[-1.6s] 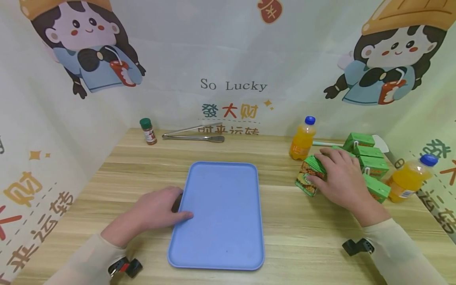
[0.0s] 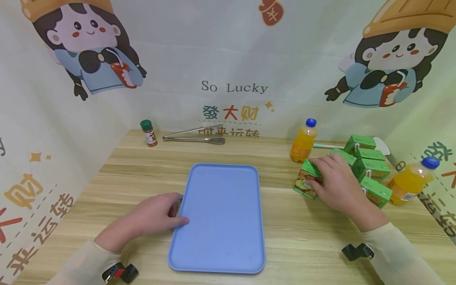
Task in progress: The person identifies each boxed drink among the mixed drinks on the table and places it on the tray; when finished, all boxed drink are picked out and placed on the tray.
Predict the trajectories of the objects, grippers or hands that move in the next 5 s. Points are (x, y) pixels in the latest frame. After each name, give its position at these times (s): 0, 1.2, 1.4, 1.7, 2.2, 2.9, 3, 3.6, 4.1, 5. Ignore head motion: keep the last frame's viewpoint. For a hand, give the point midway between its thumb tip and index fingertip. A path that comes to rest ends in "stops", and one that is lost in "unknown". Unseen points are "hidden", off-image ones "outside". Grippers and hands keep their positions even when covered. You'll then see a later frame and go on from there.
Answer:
green drink carton with brown picture: (308, 179) (307, 180) (308, 180) (308, 180) (308, 181) (307, 181) (307, 181) (301, 182) (285, 173) (234, 170)
right hand: (297, 168) (294, 169) (294, 168) (294, 167) (294, 168) (293, 169) (293, 169) (287, 169) (273, 162) (224, 159)

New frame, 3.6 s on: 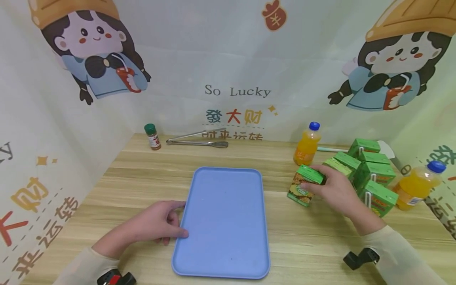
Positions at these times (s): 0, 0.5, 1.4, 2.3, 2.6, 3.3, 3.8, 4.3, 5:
green drink carton with brown picture: (305, 186) (288, 177) (237, 174) (216, 173) (211, 171) (206, 170) stops
right hand: (291, 173) (276, 166) (228, 163) (207, 164) (202, 162) (198, 162) (195, 161) (195, 158) (210, 155)

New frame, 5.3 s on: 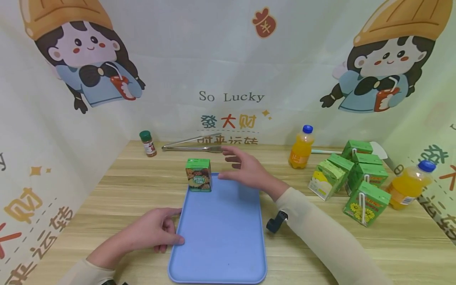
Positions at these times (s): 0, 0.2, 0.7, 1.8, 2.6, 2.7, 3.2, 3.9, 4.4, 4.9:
right hand: (215, 160) (222, 161) (240, 162) (276, 163) (296, 158) (297, 159) (301, 164) (306, 165) stops

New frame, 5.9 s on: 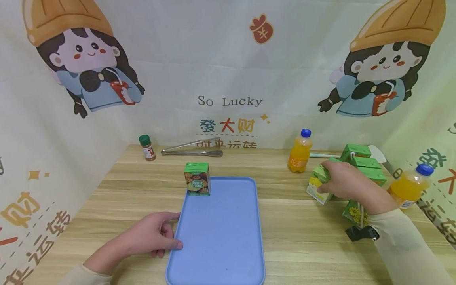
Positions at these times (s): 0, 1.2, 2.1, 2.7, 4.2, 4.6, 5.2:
light green, yellow and white drink carton: (321, 184) (320, 185) (307, 186) (301, 186) (291, 187) (278, 185) (244, 184)
right hand: (308, 174) (306, 174) (293, 179) (286, 177) (277, 177) (264, 174) (233, 175)

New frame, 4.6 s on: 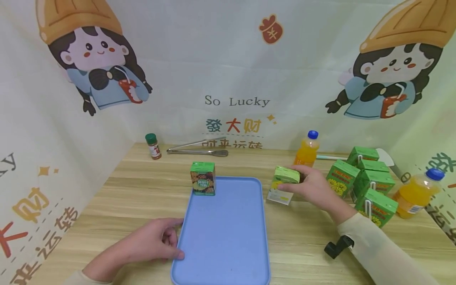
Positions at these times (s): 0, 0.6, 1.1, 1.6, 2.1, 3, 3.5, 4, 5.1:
light green, yellow and white drink carton: (284, 186) (250, 184) (231, 189) (216, 193) (207, 196) (200, 197) stops
right hand: (270, 175) (239, 175) (220, 179) (206, 184) (197, 187) (192, 188) (191, 187) (196, 186) (240, 173)

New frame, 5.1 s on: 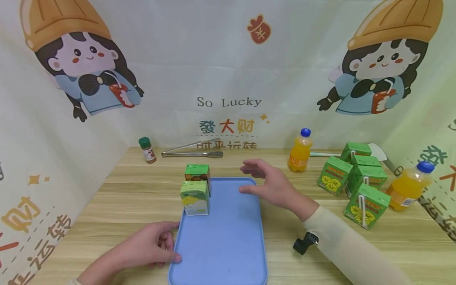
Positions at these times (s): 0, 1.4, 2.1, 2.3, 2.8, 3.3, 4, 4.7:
right hand: (235, 174) (298, 158) (309, 161) (311, 162) (314, 164) (319, 166) (318, 166) (315, 169)

